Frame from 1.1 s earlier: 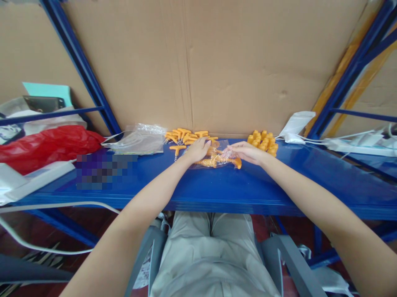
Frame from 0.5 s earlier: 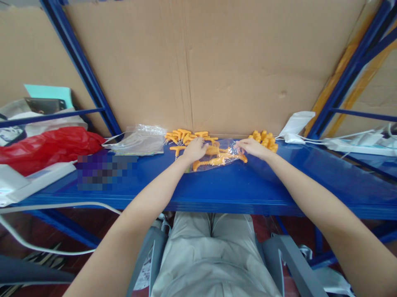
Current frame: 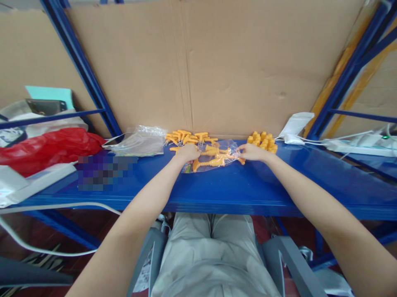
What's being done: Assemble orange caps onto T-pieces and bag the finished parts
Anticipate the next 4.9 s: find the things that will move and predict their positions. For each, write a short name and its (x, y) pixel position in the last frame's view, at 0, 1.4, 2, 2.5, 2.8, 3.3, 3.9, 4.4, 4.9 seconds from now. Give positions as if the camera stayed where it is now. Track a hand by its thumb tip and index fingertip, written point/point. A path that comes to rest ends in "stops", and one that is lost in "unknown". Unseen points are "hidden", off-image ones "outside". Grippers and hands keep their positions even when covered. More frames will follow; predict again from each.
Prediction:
left hand: (199, 153)/(195, 161) (212, 153)/(211, 155) (211, 146)/(211, 150) (211, 146)/(212, 149) (212, 152)/(213, 154) stops
right hand: (234, 157)/(235, 158) (224, 157)/(230, 156) (223, 157)/(226, 157) (223, 158)/(221, 156) (222, 158)/(224, 160) (234, 137)/(234, 141) (216, 138)/(214, 135) (219, 149)/(210, 143) (224, 148)/(217, 145)

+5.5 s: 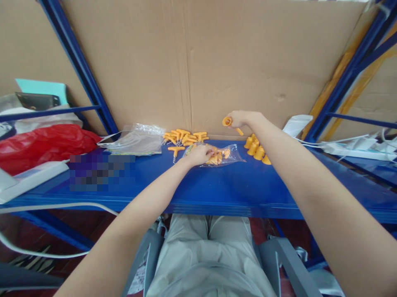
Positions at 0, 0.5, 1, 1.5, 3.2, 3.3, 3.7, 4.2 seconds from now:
orange capped T-handle corkscrew: (231, 125) (218, 116) (206, 123) (206, 132) hidden (209, 148) (209, 148) hidden
left hand: (213, 153)/(213, 155) (210, 147)/(212, 148) (207, 140)/(210, 139) (206, 129)/(207, 132) unknown
right hand: (229, 129)/(227, 125) (209, 115)/(207, 112) (198, 126)/(203, 132) (205, 137)/(196, 133) (231, 152)/(229, 154) (230, 153)/(228, 153) (229, 155)/(231, 155) (230, 151)/(230, 152)

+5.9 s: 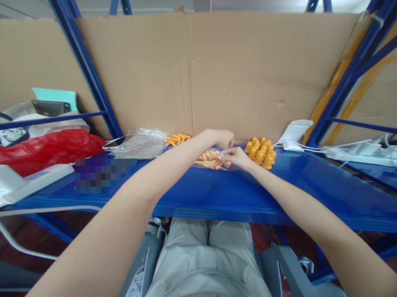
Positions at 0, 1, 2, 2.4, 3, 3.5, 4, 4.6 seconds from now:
left hand: (224, 150)/(228, 150) (227, 141)/(231, 144) (228, 133)/(233, 135) (212, 128)/(219, 125) (197, 143)/(198, 144) (197, 138)/(201, 134) (198, 145)/(203, 139) (195, 140)/(201, 134)
right hand: (216, 157)/(218, 158) (222, 158)/(216, 154) (222, 146)/(220, 158) (220, 145)/(218, 158) (215, 160)/(217, 164) (223, 156)/(224, 160) (226, 156)/(224, 158) unknown

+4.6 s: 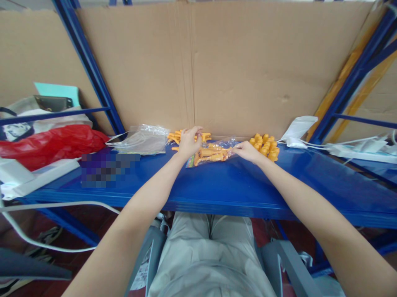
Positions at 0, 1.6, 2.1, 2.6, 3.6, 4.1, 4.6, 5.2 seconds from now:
clear plastic bag of orange parts: (212, 153) (216, 153) (215, 157) (219, 159) (221, 160) (222, 164) (222, 167) (221, 163)

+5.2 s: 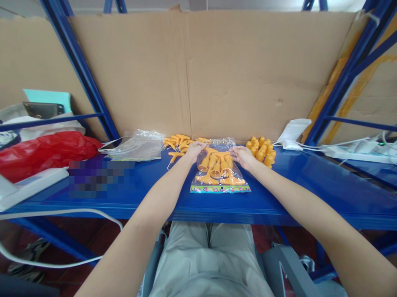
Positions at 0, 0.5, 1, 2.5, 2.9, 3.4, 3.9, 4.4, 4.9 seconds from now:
clear plastic bag of orange parts: (219, 167) (217, 171) (221, 171) (222, 171) (223, 170) (223, 170) (224, 170) (225, 172) (226, 172)
left hand: (207, 146)/(204, 145) (206, 145)/(207, 145) (208, 152)/(207, 149) (206, 154)/(204, 152) (201, 154)/(204, 155) (199, 155)/(206, 158) (209, 160)/(209, 160) (219, 154)/(215, 157) (219, 155)/(216, 156)
right hand: (232, 148)/(233, 148) (227, 151)/(227, 153) (227, 153)/(228, 153) (231, 156)/(233, 153) (235, 156)/(234, 155) (238, 155)/(233, 160) (239, 155)/(232, 157) (237, 154)/(231, 157) (224, 155)/(222, 160)

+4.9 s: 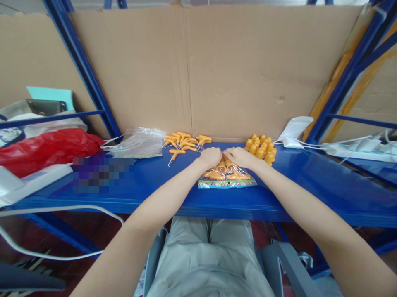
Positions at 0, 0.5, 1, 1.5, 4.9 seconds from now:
clear plastic bag of orange parts: (226, 170) (225, 168) (223, 166) (221, 166) (317, 155)
left hand: (219, 153)/(217, 154) (220, 150)/(218, 152) (216, 146)/(213, 150) (214, 148)/(209, 151) (200, 137)/(204, 135)
right hand: (224, 152)/(223, 157) (223, 155)/(220, 156) (222, 151)/(217, 149) (225, 154)/(224, 151) (299, 150)/(330, 151)

